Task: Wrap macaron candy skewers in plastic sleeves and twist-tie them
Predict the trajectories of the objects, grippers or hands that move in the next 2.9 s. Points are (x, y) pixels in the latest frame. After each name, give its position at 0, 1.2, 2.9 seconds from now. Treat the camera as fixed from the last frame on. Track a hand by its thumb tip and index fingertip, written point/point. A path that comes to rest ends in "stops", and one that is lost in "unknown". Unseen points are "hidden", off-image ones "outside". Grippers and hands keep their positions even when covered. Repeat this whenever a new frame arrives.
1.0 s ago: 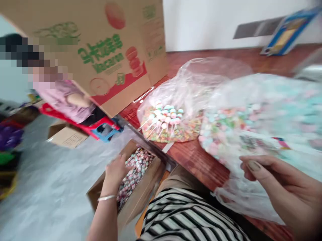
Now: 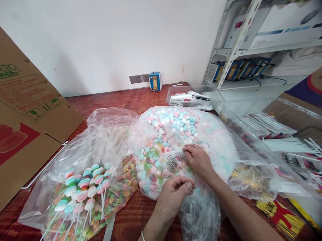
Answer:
clear printed plastic sleeve: (176, 159) (195, 203) (138, 205)
left hand: (192, 184)/(195, 183) (196, 196)/(193, 199) (137, 193)/(140, 192)
right hand: (187, 150)/(182, 149) (217, 208)/(226, 227) (154, 200)/(164, 214)

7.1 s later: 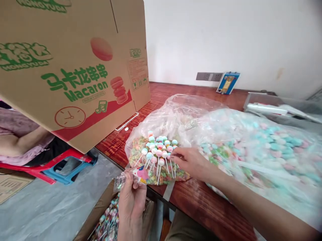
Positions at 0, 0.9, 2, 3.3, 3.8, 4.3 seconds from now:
clear printed plastic sleeve: (132, 178) (135, 166) (171, 173) (217, 181) (221, 184) (225, 185)
pastel macaron candy skewer: hidden hidden (216, 189) (284, 222) hidden hidden
left hand: (129, 172)/(131, 175) (131, 161)/(132, 168) (168, 167)/(167, 174) (220, 174)/(212, 175) (223, 176)/(217, 180) (231, 180)/(219, 177)
right hand: (172, 157)/(173, 162) (161, 154)/(162, 157) (260, 225)/(247, 218) outside unknown

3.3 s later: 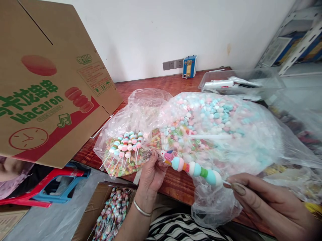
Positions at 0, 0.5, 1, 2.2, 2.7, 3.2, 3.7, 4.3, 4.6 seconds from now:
clear printed plastic sleeve: (156, 156) (160, 157) (159, 157) (168, 156) (167, 152) (168, 149) (164, 146) (165, 151) (165, 151)
pastel macaron candy skewer: (195, 170) hidden hidden (197, 171) (194, 170) (188, 166) (181, 164) (177, 162) (177, 163)
left hand: (156, 150)/(155, 153) (159, 151)/(159, 155) (160, 152)/(158, 153) (173, 150)/(169, 150) (173, 148)/(172, 147) (173, 144)/(173, 144) (169, 144)/(172, 144) (163, 146)/(171, 151) (163, 146)/(171, 151)

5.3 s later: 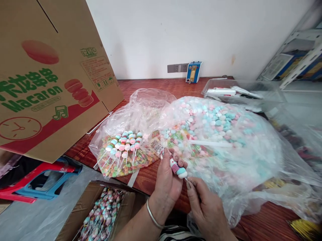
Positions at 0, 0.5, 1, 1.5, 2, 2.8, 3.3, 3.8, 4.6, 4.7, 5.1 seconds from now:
clear printed plastic sleeve: (164, 153) (167, 159) (170, 158) (167, 150) (166, 152) (175, 156) (177, 158) (190, 147) hidden hidden hidden
pastel macaron candy skewer: (174, 165) (174, 165) (174, 164) (176, 163) (174, 161) (176, 159) (179, 161) (191, 150) hidden hidden hidden
left hand: (168, 149)/(172, 151) (160, 143)/(164, 148) (168, 146)/(171, 149) (174, 150)/(178, 151) (170, 147)/(174, 153) (179, 147)/(180, 152) (186, 150)/(184, 151) (201, 166)/(207, 170) unknown
right hand: (189, 187)/(184, 184) (188, 192)/(185, 185) (187, 188)/(183, 180) (193, 186)/(184, 192) (189, 186)/(181, 187) (192, 190)/(190, 199) (191, 184)/(190, 196) (201, 180)/(196, 185) unknown

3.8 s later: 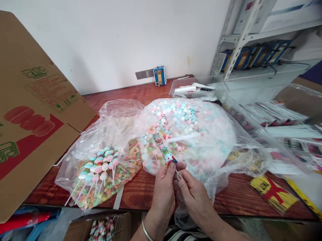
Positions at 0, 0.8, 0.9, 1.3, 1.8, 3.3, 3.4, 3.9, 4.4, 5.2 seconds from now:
clear printed plastic sleeve: (163, 148) hidden hidden hidden (195, 147) (176, 160) (177, 160) (175, 157) stops
pastel macaron candy skewer: (165, 151) hidden hidden hidden (196, 149) (177, 161) (177, 162) (177, 159) stops

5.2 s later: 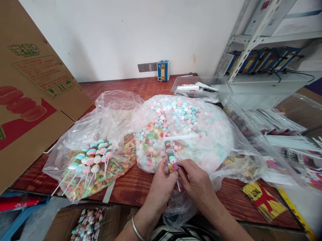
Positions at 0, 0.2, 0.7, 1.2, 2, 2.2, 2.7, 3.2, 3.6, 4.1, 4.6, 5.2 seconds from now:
clear printed plastic sleeve: (171, 155) (168, 154) (178, 152) (175, 150) (178, 157) (171, 151) (167, 152) (167, 151) (161, 153) (156, 150) (159, 149) (209, 186)
pastel macaron candy skewer: (171, 156) (168, 156) (177, 154) (175, 152) (179, 158) (172, 152) (168, 153) (168, 153) (163, 155) (157, 152) (159, 151) (209, 189)
left hand: (180, 170)/(172, 157) (173, 169)/(164, 154) (168, 166)/(173, 151) (172, 166)/(175, 155) (183, 159)/(185, 156) (181, 156)/(180, 150) (183, 162)/(185, 161) (182, 166)/(186, 169) (179, 165)/(180, 162) (172, 166)/(170, 161) (170, 172)/(171, 170) (215, 216)/(214, 219)
right hand: (180, 168)/(176, 170) (177, 170)/(173, 174) (176, 168)/(171, 171) (177, 170)/(174, 175) (192, 175)/(188, 172) (190, 177)/(186, 176) (187, 169)/(184, 166) (187, 169)/(182, 165) (181, 171)/(178, 171) (174, 174)/(170, 168) (172, 178)/(172, 185) (222, 209)/(219, 212)

